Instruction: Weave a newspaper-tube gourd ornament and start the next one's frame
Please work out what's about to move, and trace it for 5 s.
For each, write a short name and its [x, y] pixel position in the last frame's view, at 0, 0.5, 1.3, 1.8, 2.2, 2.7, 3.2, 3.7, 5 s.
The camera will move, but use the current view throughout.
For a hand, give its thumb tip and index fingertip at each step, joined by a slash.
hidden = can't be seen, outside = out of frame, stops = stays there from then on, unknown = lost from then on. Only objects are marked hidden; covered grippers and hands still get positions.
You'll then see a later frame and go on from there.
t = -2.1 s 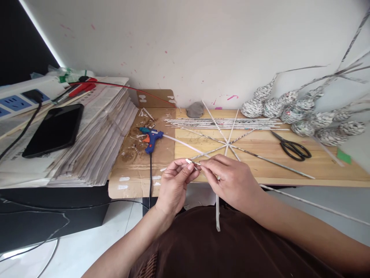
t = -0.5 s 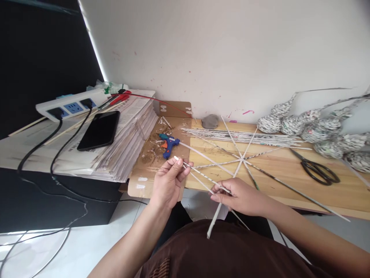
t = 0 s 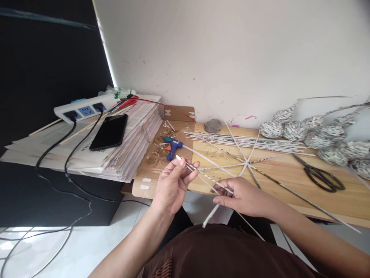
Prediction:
pair of rolled newspaper tubes: [217, 186] [223, 204] [224, 207] [216, 204] [216, 202] [210, 198] [201, 197] [180, 197] [194, 190]
star-shaped newspaper tube frame: [247, 163] [247, 163] [246, 163] [251, 163] [293, 133] [284, 152] [275, 153] stops
blue hot glue gun: [173, 146] [173, 146] [173, 146] [173, 146] [173, 146] [173, 146] [173, 146] [176, 142] [205, 155]
left hand: [186, 160]/[185, 161] [170, 164]/[170, 160] [175, 169]/[174, 166] [172, 172]/[173, 168] [173, 172]/[176, 168] [173, 170]/[175, 166] [164, 169]/[163, 168] [153, 169]/[154, 169] [164, 159]/[161, 162]
right hand: [212, 199]/[220, 200] [234, 174]/[229, 176] [249, 155]/[249, 159] [257, 148]/[256, 150] [292, 108]/[296, 110] [276, 128]/[278, 123] [181, 150]/[186, 157] [171, 148]/[174, 154] [190, 170]/[189, 163]

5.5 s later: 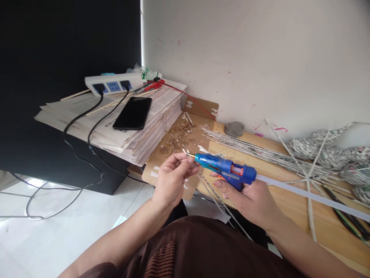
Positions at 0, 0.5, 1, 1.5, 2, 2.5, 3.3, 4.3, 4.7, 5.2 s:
pair of rolled newspaper tubes: [216, 199] [217, 199] [217, 199] [216, 198] [207, 198] [205, 199] [207, 199] [208, 197] [209, 198] [202, 200]
blue hot glue gun: [229, 171] [230, 170] [233, 166] [229, 167] [223, 150] [222, 166] [224, 165] [226, 165] [227, 161] [204, 137]
left hand: [194, 159]/[188, 158] [197, 160]/[187, 158] [197, 160]/[184, 158] [195, 160]/[183, 157] [186, 160]/[177, 158] [185, 158]/[180, 158] [190, 161]/[185, 160] [192, 162]/[187, 161] [193, 161]/[187, 160] [179, 164]/[174, 163]
right hand: [215, 182]/[212, 177] [216, 181]/[214, 177] [217, 177]/[218, 174] [216, 178]/[215, 174] [212, 158]/[207, 164] [209, 174]/[207, 168] [213, 176]/[211, 170] [219, 177]/[218, 170] [219, 172]/[219, 170] [199, 136]/[198, 151]

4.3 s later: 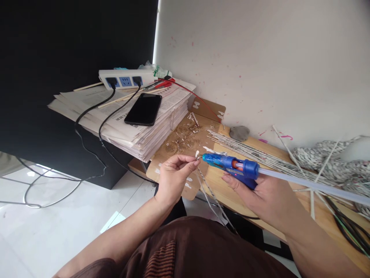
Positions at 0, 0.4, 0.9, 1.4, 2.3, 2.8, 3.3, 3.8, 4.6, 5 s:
pair of rolled newspaper tubes: [214, 198] [215, 199] [208, 201] [208, 200] [232, 206] [231, 209] [232, 206] [232, 207] [229, 206] [229, 205]
blue hot glue gun: [234, 167] [236, 163] [211, 139] [199, 143] [203, 143] stops
left hand: [200, 162]/[194, 160] [201, 161]/[195, 160] [187, 163]/[181, 162] [190, 160]/[183, 160] [209, 163]/[200, 158] [210, 162]/[204, 158] [211, 163]/[206, 157] stops
right hand: [227, 178]/[225, 172] [227, 173]/[227, 172] [206, 137]/[203, 152] [196, 143]/[201, 154] [215, 161]/[216, 163] [208, 166]/[210, 169] [209, 163]/[211, 168] [208, 161]/[212, 169] stops

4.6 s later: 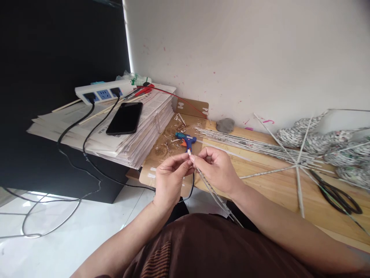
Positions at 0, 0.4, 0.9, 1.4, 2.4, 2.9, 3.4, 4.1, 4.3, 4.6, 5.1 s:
left hand: [193, 160]/[189, 155] [193, 160]/[190, 155] [198, 163]/[193, 155] [197, 158]/[194, 154] [201, 162]/[196, 158] [203, 163]/[199, 160] stops
right hand: [189, 157]/[195, 164] [190, 156]/[197, 164] [191, 155]/[199, 161] [191, 154]/[200, 159] [198, 155]/[197, 155] [198, 158]/[197, 157] [197, 156]/[196, 156] [197, 158]/[197, 158] stops

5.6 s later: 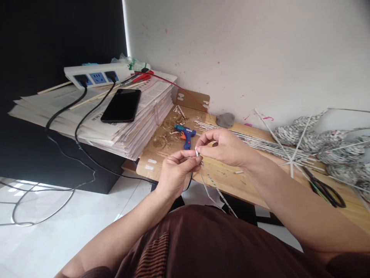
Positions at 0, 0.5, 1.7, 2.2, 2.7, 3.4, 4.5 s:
pair of rolled newspaper tubes: [214, 186] [217, 187] [214, 188] [212, 188] [217, 188] [215, 188] [224, 193]
left hand: [203, 157]/[199, 155] [203, 156]/[201, 157] [200, 154]/[199, 156] [198, 156]/[198, 158] [200, 158]/[198, 159] [194, 155]/[195, 156] [206, 158]/[203, 160]
right hand: [199, 151]/[198, 152] [200, 151]/[199, 152] [195, 145]/[193, 149] [193, 149]/[193, 153] [191, 151]/[192, 153] [191, 146]/[187, 148] [199, 142]/[196, 149]

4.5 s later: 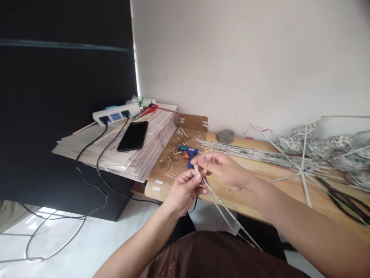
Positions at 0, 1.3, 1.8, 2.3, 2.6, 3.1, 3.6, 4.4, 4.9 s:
pair of rolled newspaper tubes: [224, 208] [258, 216] [260, 219] [259, 214] [255, 210] [261, 201] [259, 201] [264, 204] [264, 207]
blue hot glue gun: [190, 153] [190, 153] [190, 153] [190, 153] [190, 153] [190, 153] [190, 153] [184, 154] [184, 146]
left hand: [204, 175]/[204, 177] [233, 178]/[227, 179] [231, 175]/[225, 179] [230, 174]/[226, 177] [227, 172]/[223, 174] [236, 168]/[231, 171] [214, 170]/[209, 164] [177, 163]/[175, 159] [174, 153]/[174, 149]
right hand: [196, 161]/[195, 167] [220, 168]/[224, 174] [223, 169]/[222, 171] [223, 166]/[221, 170] [219, 163]/[218, 167] [226, 158]/[230, 164] [241, 157]/[242, 164] [246, 159]/[245, 166] [246, 161]/[245, 168]

